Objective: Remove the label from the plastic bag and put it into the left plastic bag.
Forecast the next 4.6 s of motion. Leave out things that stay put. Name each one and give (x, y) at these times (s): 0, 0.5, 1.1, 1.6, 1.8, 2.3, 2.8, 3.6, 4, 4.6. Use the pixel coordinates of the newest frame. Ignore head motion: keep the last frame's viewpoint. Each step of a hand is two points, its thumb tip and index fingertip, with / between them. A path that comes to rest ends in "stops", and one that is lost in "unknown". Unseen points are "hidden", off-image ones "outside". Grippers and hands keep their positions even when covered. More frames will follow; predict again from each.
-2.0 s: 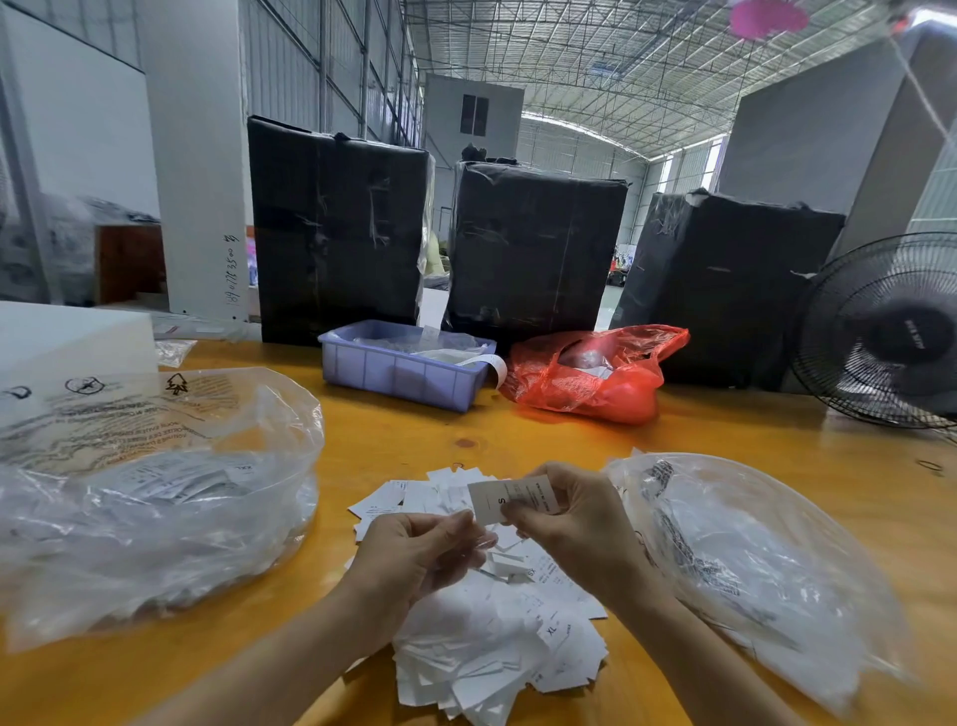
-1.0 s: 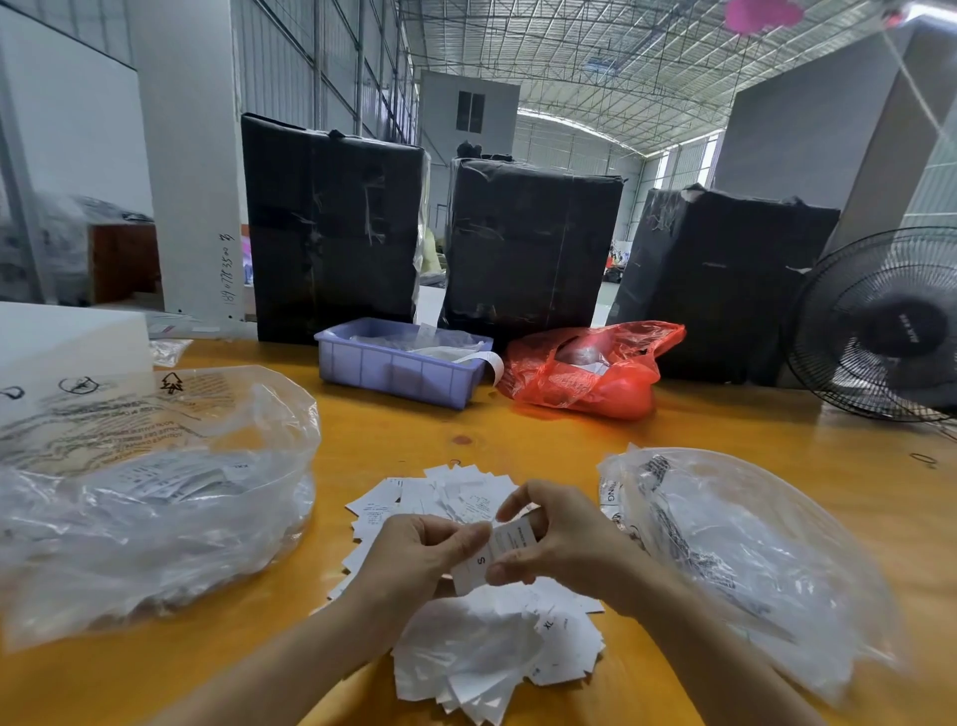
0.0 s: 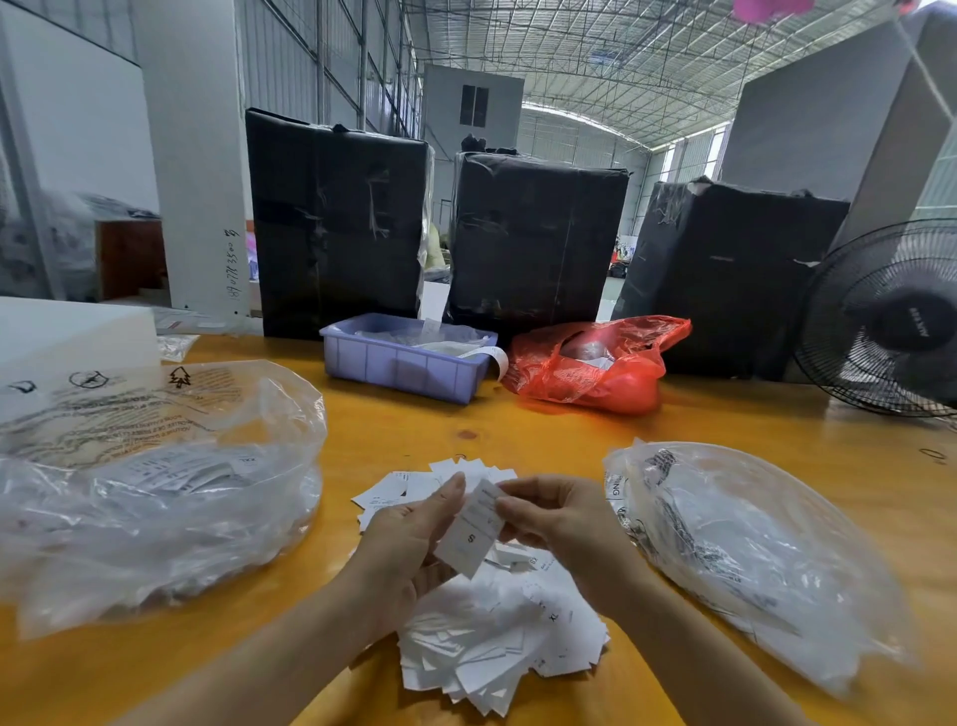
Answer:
white printed label: (471, 528) (479, 555) (227, 406) hidden hidden hidden hidden hidden hidden hidden
small clear plastic sleeve: hidden hidden hidden hidden hidden (718, 493) (570, 501) (444, 511) (434, 500) (435, 484)
left hand: (467, 478)/(481, 504) (485, 524)/(481, 536) (197, 393)/(202, 407) (225, 383)/(227, 384) (411, 479)/(423, 471) (467, 567)/(501, 526) (495, 482)/(519, 509) (433, 501)/(420, 506) (424, 494)/(427, 497) (438, 479)/(437, 492)
right hand: (494, 502)/(486, 495) (515, 497)/(522, 481) unknown

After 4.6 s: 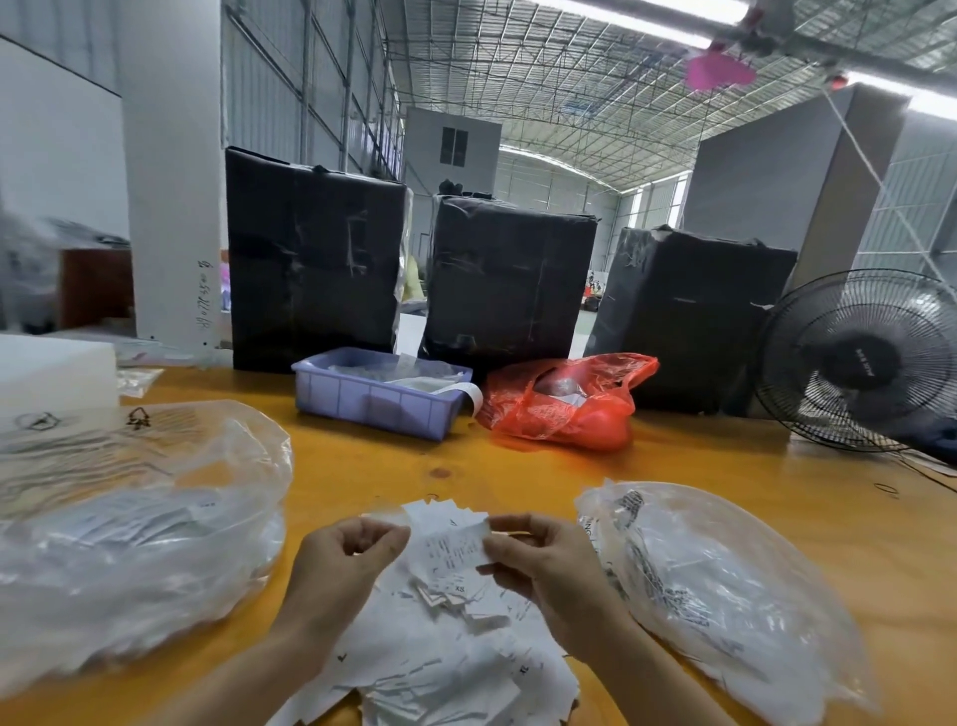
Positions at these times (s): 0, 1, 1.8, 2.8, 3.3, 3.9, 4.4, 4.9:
white printed label: (456, 549) (491, 498) (492, 513) (498, 502) (482, 530) (486, 532) (478, 535) (480, 549)
small clear plastic sleeve: (404, 530) (462, 583) (460, 566) (462, 574) (458, 574) (461, 581) (459, 584) (450, 576)
left hand: (407, 524)/(405, 538) (474, 595)/(461, 594) (473, 556)/(466, 569) (470, 572)/(467, 568) (467, 567)/(467, 571) (469, 581)/(469, 577) (471, 585)/(470, 591) (458, 564)/(459, 569)
right hand: (479, 544)/(481, 529) (491, 503)/(508, 454) (490, 513)/(499, 471) (494, 504)/(503, 471) (480, 526)/(476, 507) (468, 550)/(476, 536) (454, 546)/(467, 542) (457, 564)/(465, 559)

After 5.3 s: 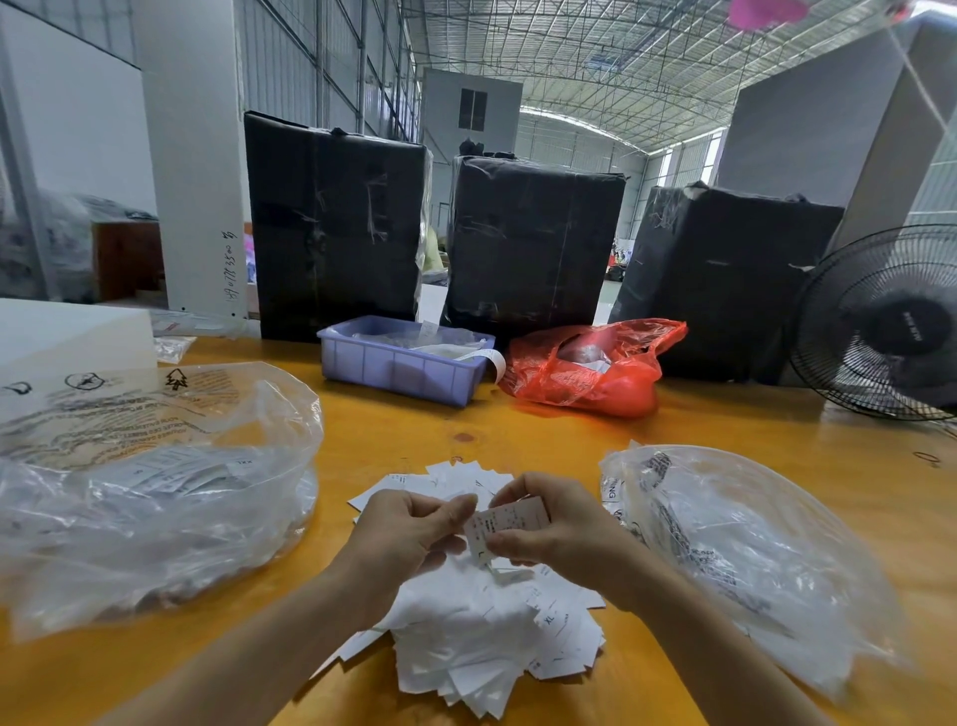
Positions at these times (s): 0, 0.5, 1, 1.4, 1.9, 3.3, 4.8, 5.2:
white printed label: (507, 525) (519, 498) (510, 513) (509, 515) (509, 519) (496, 538) (522, 531) (518, 533)
small clear plastic sleeve: (473, 522) (484, 537) (477, 531) (484, 535) (483, 542) stops
left hand: (474, 495)/(484, 520) (485, 530)/(491, 533) (481, 520)/(488, 527) (491, 528)/(495, 536) (481, 541)/(486, 522) (481, 524)/(487, 527) (485, 544)/(469, 516) (487, 545)/(472, 517)
right hand: (483, 544)/(489, 516) (500, 508)/(506, 506) (493, 520)/(501, 521) (490, 531)/(496, 523) (488, 540)/(498, 532) (487, 539)/(499, 546) (495, 520)/(512, 524) (491, 528)/(508, 534)

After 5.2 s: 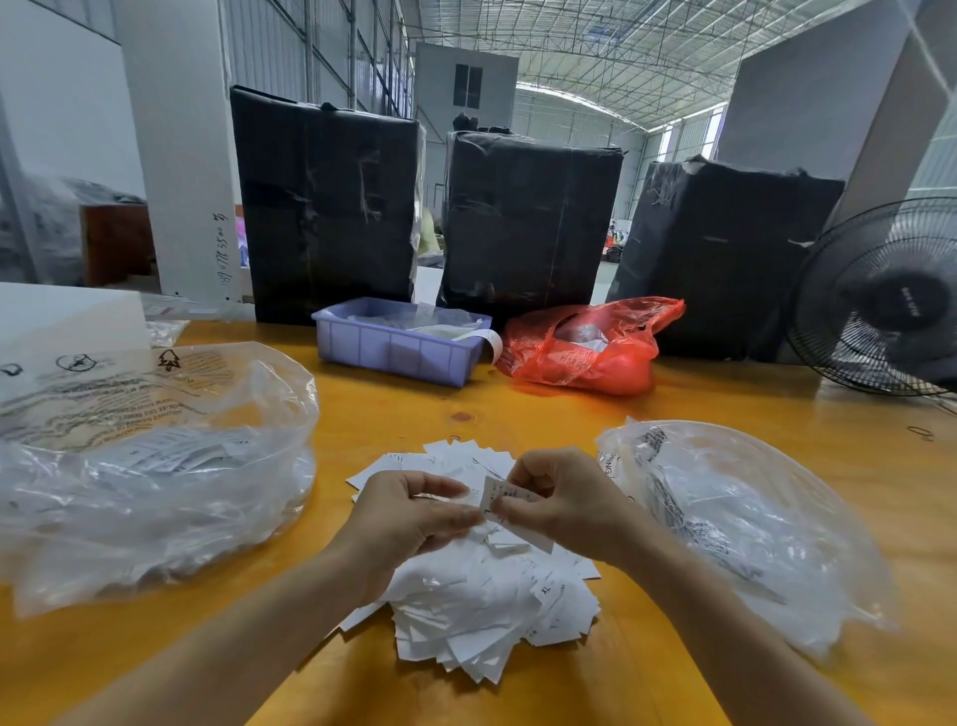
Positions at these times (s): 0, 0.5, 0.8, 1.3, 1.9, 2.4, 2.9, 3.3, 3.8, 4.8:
white printed label: (514, 507) (509, 532) (506, 529) (506, 536) (505, 531) (493, 512) (503, 510) (498, 505) (499, 490) (471, 494)
small clear plastic sleeve: (477, 519) (481, 524) (482, 524) (487, 536) (488, 535) (478, 511) (480, 525) (482, 511) (480, 497) (468, 499)
left hand: (484, 519)/(469, 493) (488, 518)/(473, 491) (491, 516)/(473, 489) (492, 540)/(480, 496) (498, 526)/(491, 504) (476, 487)/(481, 497) (494, 501)/(489, 492) (483, 529)/(465, 475) (482, 504)/(451, 465) (474, 495)/(473, 487)
right hand: (487, 503)/(504, 508) (472, 525)/(491, 530) (475, 532)/(489, 516) (485, 565)/(490, 503) (485, 567)/(485, 475) (491, 488)/(500, 449) (493, 488)/(505, 455) (501, 487)/(506, 453) (511, 476)/(512, 451) (478, 476)/(482, 459)

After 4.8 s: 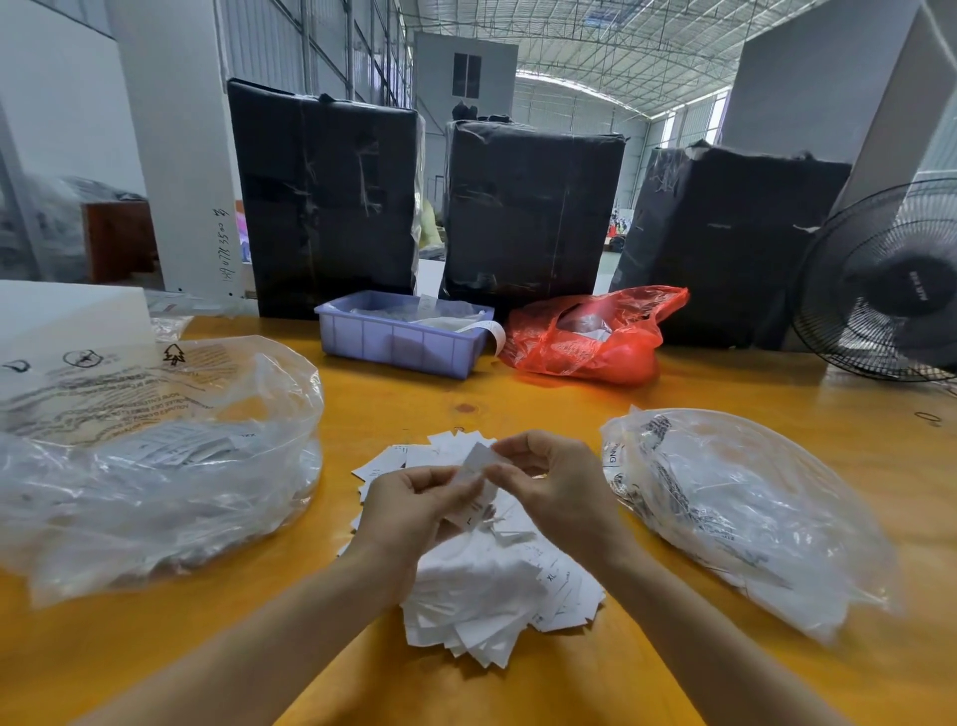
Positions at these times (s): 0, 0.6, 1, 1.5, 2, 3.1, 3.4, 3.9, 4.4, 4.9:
white printed label: (476, 484) (441, 519) (478, 478) (214, 396) hidden hidden hidden hidden hidden hidden
small clear plastic sleeve: (473, 488) (441, 519) (478, 478) (214, 396) hidden hidden hidden hidden hidden hidden
small clear plastic sleeve: hidden hidden hidden hidden hidden (519, 467) (485, 500) (480, 493) (420, 451) (446, 477)
left hand: (479, 484)/(477, 476) (469, 462)/(466, 456) (474, 482)/(472, 492) (186, 391)/(198, 396) (161, 396)/(141, 387) (513, 437)/(523, 495) (488, 490)/(475, 490) (481, 509)/(467, 477) (421, 418)/(419, 426) (450, 473)/(435, 468)
right hand: (482, 465)/(486, 449) (445, 500)/(451, 486) (501, 459)/(501, 461) unknown

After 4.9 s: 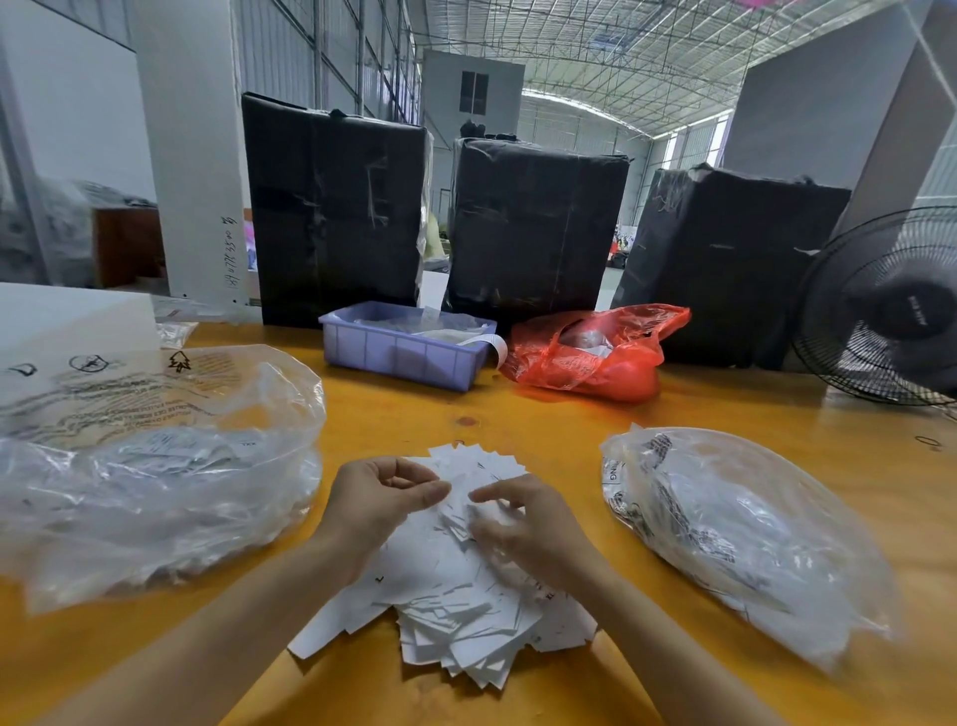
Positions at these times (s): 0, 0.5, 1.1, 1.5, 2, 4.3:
white printed label: hidden (496, 498) (493, 463) (496, 468) (487, 492) hidden
small clear plastic sleeve: (447, 491) (459, 506) (471, 504) (469, 502) (463, 498) hidden
left hand: (451, 487)/(436, 482) (468, 501)/(454, 492) (483, 511)/(469, 497) (479, 512)/(466, 485) (463, 484)/(462, 490) unknown
right hand: (467, 516)/(466, 488) (481, 524)/(491, 505) (482, 478)/(484, 472) (479, 483)/(479, 477) (489, 490)/(471, 502) unknown

